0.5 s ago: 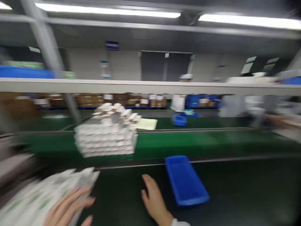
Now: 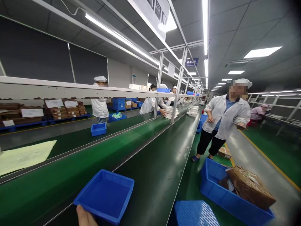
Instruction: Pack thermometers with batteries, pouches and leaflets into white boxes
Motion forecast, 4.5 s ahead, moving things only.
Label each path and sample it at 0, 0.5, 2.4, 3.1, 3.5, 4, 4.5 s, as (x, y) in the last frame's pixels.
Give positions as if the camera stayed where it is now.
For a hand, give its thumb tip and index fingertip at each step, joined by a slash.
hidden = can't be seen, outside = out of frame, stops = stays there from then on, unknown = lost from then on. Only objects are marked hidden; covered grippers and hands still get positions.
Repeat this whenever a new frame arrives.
stack of white thermometer boxes: hidden hidden hidden outside (38, 178) (52, 172) (52, 173)

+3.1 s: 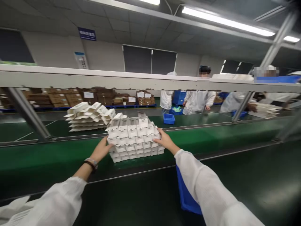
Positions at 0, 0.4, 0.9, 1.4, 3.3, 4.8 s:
stack of white thermometer boxes: (134, 138) (143, 138) (148, 137) (149, 138) outside outside
white thermometer box: hidden hidden hidden hidden (156, 186) (139, 218)
right hand: (153, 140)/(155, 128) (170, 134)/(168, 136) (169, 138)/(168, 141) (169, 139)/(169, 142) (163, 189)/(154, 194) outside/(135, 213)

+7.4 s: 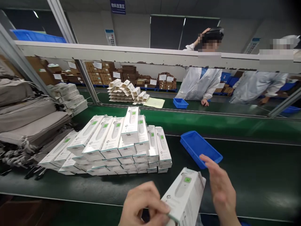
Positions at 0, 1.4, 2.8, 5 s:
white thermometer box: hidden (201, 199) (192, 208) (171, 199)
right hand: (215, 186)/(205, 162) (194, 200)/(200, 182) (205, 218)/(197, 218) (195, 184)/(187, 182)

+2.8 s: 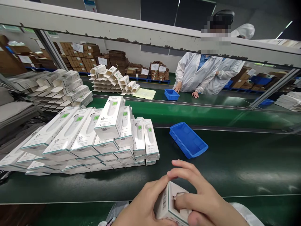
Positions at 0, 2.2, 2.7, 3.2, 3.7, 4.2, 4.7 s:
white thermometer box: (174, 205) (156, 193) (149, 196) (158, 209) (158, 225) (158, 222) (162, 222)
left hand: outside/(181, 175) (139, 208)/(150, 202) unknown
right hand: (187, 216)/(179, 213) (180, 175)/(174, 173) (172, 179)/(166, 175) outside/(162, 185) (177, 201)/(164, 208) (176, 197)/(167, 204) (175, 203)/(169, 204)

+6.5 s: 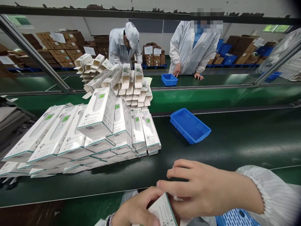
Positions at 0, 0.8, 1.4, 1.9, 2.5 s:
white thermometer box: (162, 212) (170, 214) (164, 202) (164, 202) (162, 206)
left hand: outside/(178, 205) outside/(179, 215) outside/(172, 187) outside/(172, 184) outside/(171, 181)
right hand: (179, 198)/(178, 205) (191, 198)/(185, 209) (183, 202)/(174, 197) (185, 216)/(172, 202) (187, 219)/(170, 203)

